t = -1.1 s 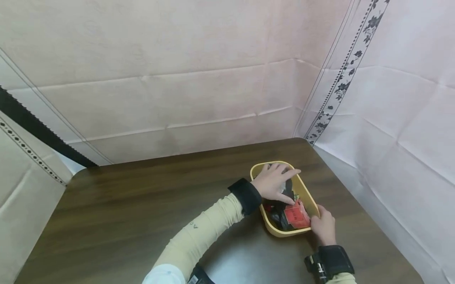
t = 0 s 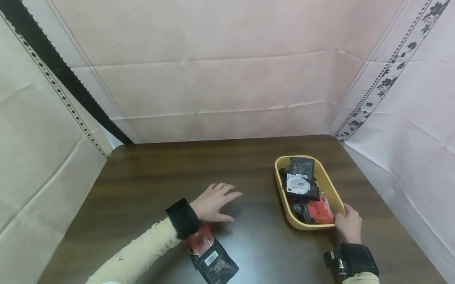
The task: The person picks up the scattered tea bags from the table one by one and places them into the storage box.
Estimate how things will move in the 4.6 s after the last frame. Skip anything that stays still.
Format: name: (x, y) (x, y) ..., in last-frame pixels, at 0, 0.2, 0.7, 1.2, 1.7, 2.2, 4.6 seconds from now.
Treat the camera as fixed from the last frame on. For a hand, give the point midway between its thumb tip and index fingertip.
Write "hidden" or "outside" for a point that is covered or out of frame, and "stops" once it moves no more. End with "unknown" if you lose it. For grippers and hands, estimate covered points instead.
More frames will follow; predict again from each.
black tea bag packet with barcode: (216, 263) (216, 263) (221, 266) (233, 254) (280, 196) (313, 193) (313, 193)
left hand: (236, 207) (220, 226) (226, 270) (233, 250) (276, 197) (308, 176) (230, 231)

